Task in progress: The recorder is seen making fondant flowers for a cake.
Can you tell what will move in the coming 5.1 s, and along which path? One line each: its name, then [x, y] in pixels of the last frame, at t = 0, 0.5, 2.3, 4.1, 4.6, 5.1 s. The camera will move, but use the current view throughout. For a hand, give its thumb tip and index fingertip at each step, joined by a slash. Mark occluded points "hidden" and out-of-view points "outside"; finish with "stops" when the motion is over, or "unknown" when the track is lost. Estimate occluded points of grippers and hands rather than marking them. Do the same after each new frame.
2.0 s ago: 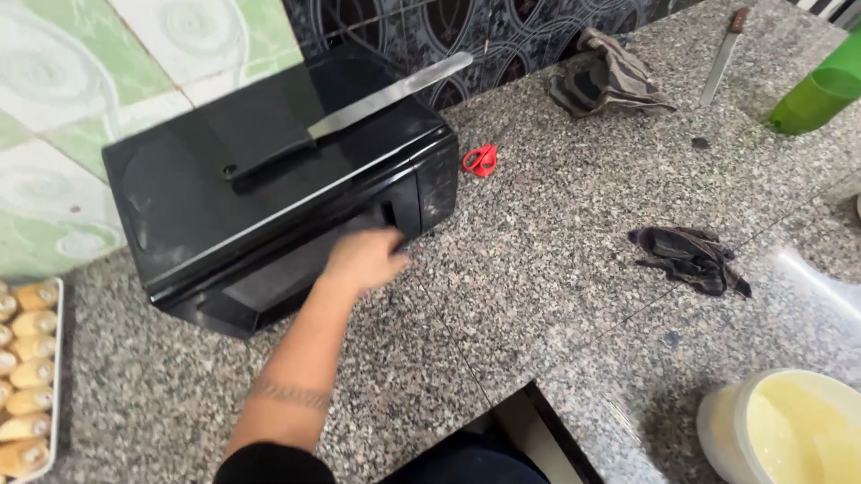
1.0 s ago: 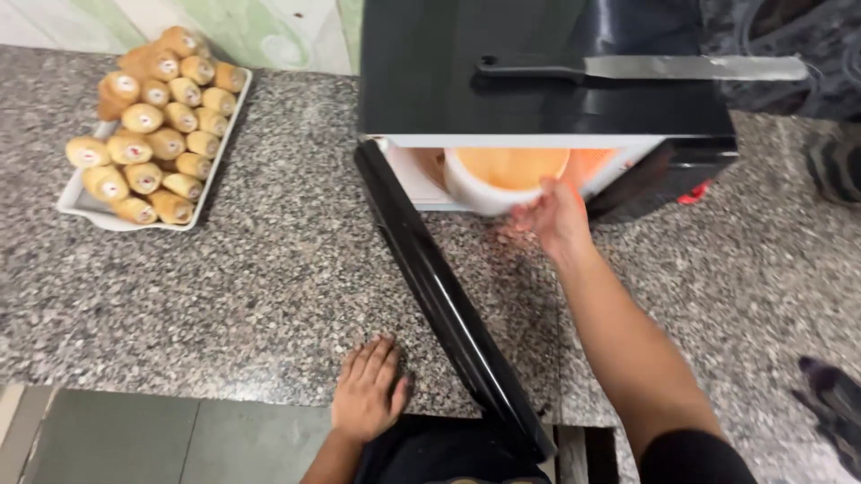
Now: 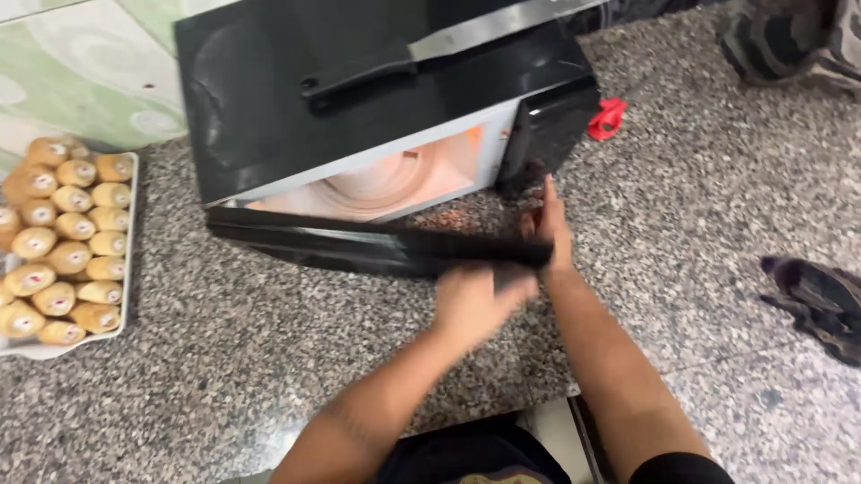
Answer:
black microwave door: [377, 250] [375, 233] hidden [474, 274] hidden hidden
dark striped cloth: [818, 304] [818, 304] outside [839, 415] stops
left hand: [533, 289]/[519, 276] [508, 198]/[471, 209] [546, 355]/[537, 318] unknown
right hand: [523, 221]/[552, 176] [527, 223]/[544, 177] outside outside unknown

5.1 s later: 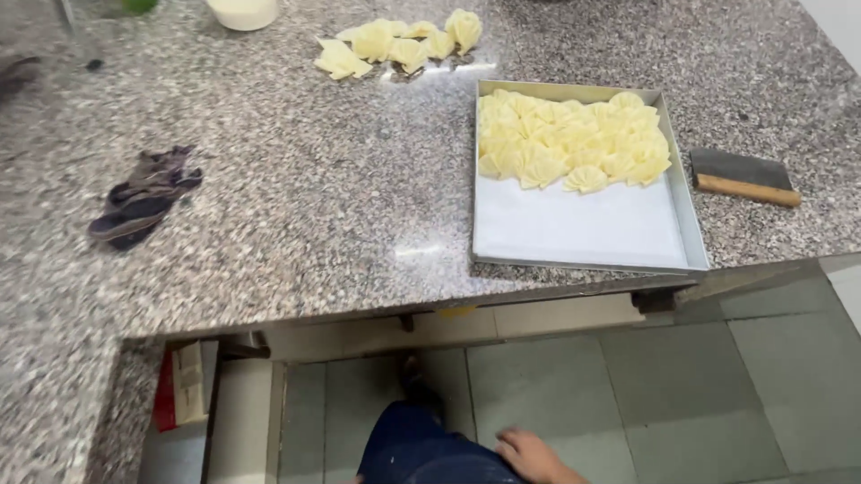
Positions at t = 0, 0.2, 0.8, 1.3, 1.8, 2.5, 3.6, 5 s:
pale yellow pleated fan petal: hidden hidden hidden hidden hidden hidden [413, 101] [386, 219]
right hand: [500, 451]/[499, 440] [478, 408]/[475, 388] [440, 301]/[431, 287] [385, 273]/[375, 264] [343, 229]/[329, 242] [397, 148]/[397, 152] [420, 111]/[427, 111] [410, 232]/[410, 222]

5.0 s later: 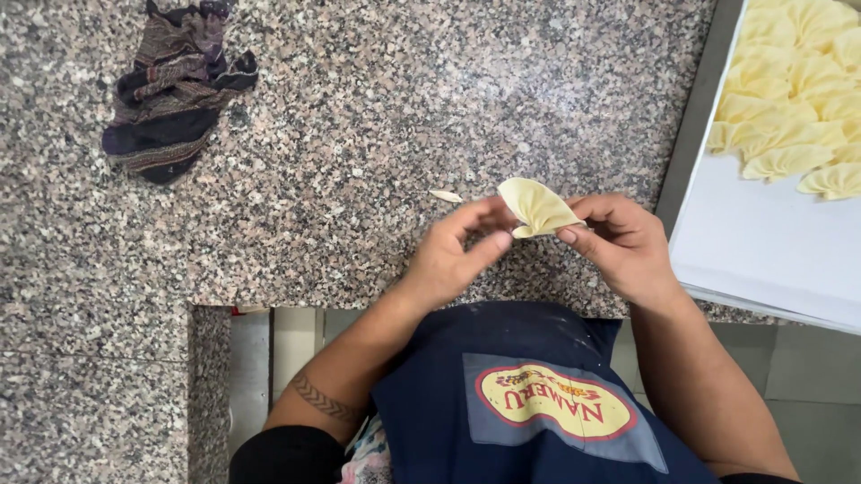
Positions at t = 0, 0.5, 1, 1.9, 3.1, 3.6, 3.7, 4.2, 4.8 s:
pale yellow pleated fan petal: [538, 208] [602, 205] [763, 167] hidden hidden hidden hidden hidden hidden
pale yellow pleated fan petal: hidden hidden hidden hidden outside [551, 106] [542, 140] [538, 168] [527, 203]
left hand: [497, 233]/[499, 200] [508, 249]/[507, 227] [477, 244]/[476, 222] [484, 245]/[483, 224] [468, 252]/[467, 241] [476, 245]/[474, 229] [477, 246]/[475, 230] [482, 250]/[478, 237] [485, 245]/[484, 232]
right hand: [569, 236]/[571, 219] [636, 236]/[641, 214] [786, 193]/[795, 181] [768, 49]/[781, 28] outside [573, 107]/[574, 97] [562, 132]/[561, 123] [550, 175]/[555, 147] [551, 213]/[559, 194]

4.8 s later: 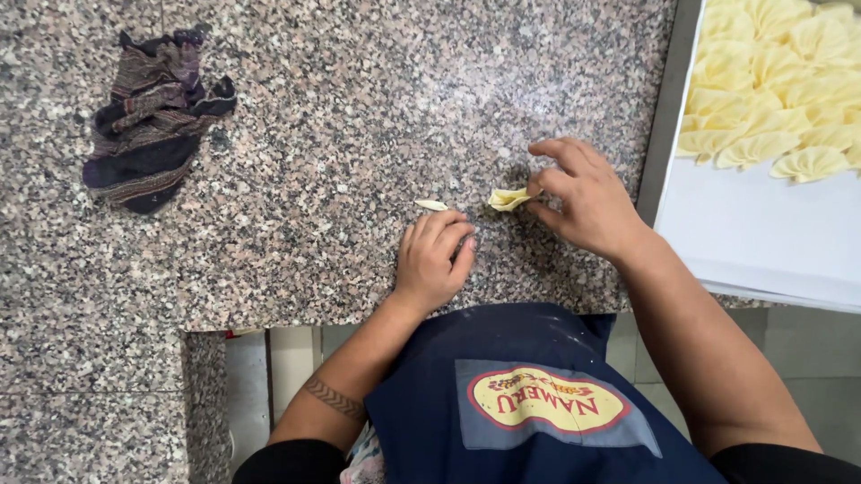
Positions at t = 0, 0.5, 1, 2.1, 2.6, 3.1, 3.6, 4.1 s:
pale yellow pleated fan petal: [509, 199] [530, 195] [530, 195] [528, 205] [552, 212] [554, 220] [555, 224] [564, 219]
small pale yellow pleated fan petal: hidden hidden hidden [506, 177] [483, 165] [493, 164] stops
left hand: [470, 243]/[469, 230] [512, 208]/[513, 192] [516, 210]/[516, 199] [495, 181]/[495, 172] [494, 218]/[499, 192] [520, 245]/[520, 235] [523, 239]/[523, 228] [527, 253]/[523, 241]
right hand: [532, 207]/[538, 190] [537, 205]/[543, 197] [543, 208]/[544, 201] [544, 216]/[546, 204] [572, 225]/[571, 222] [575, 233]/[575, 231] [575, 238]/[578, 235] [585, 236]/[585, 231]

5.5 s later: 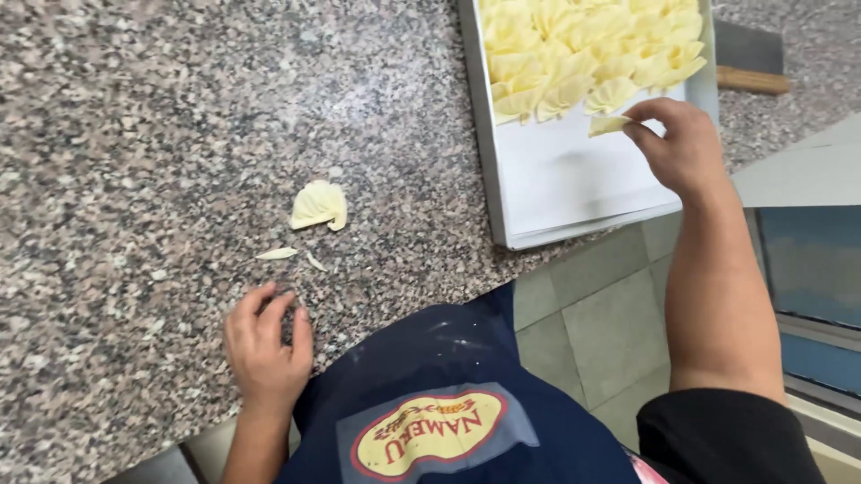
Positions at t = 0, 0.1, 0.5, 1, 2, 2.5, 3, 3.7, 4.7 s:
pale yellow pleated fan petal: [609, 124] [600, 115] [595, 95] hidden hidden hidden hidden hidden hidden
small pale yellow pleated fan petal: [319, 206] [319, 206] [319, 206] [319, 206] [365, 254] [366, 257] [367, 259] stops
left hand: [301, 310]/[288, 295] [297, 309]/[284, 294] [296, 313]/[282, 297] [304, 310]/[290, 294] [334, 273]/[330, 258] [323, 285]/[304, 272] [326, 287]/[309, 279] [338, 289]/[314, 281] [334, 285]/[313, 282]
right hand: [627, 128]/[633, 115] [617, 119]/[619, 107] [609, 90]/[605, 81] [390, 206]/[379, 166] [376, 272]/[372, 262] [380, 275]/[379, 267] [382, 275]/[380, 266] [379, 281]/[376, 271] [375, 281]/[371, 272]

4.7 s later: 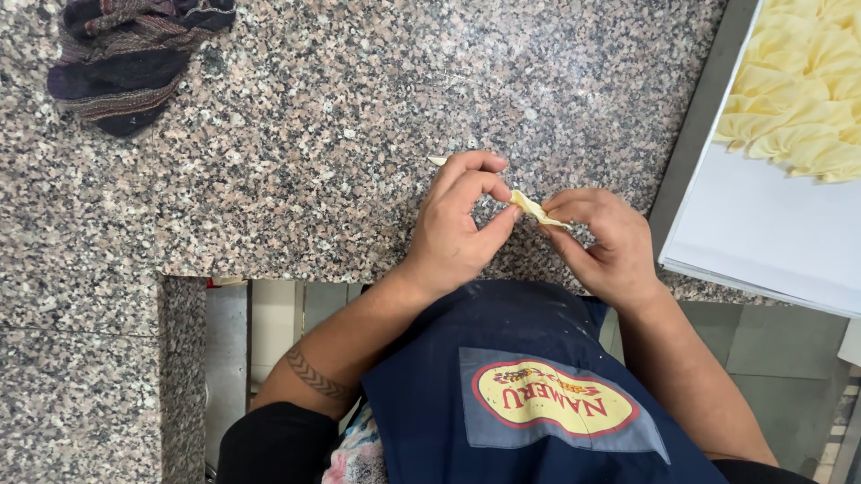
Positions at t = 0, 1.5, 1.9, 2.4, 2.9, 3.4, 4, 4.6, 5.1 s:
small pale yellow pleated fan petal: [534, 210] [557, 220] [565, 222] [561, 222] [558, 220] [561, 209] [563, 202] [557, 199] [549, 203]
left hand: [515, 211]/[502, 198] [532, 226]/[532, 218] [530, 229]/[532, 219] [537, 218]/[532, 205] [532, 218]/[525, 211] [537, 210]/[533, 190] [532, 207]/[540, 191] [544, 207]/[538, 192] [542, 203]/[534, 193]
right hand: [543, 228]/[553, 215] [570, 223]/[580, 238] [563, 230]/[586, 235] [562, 235]/[584, 235] [567, 237]/[586, 234] [567, 232]/[593, 222] [572, 224]/[597, 216] [564, 225]/[582, 220] [557, 227]/[574, 221]

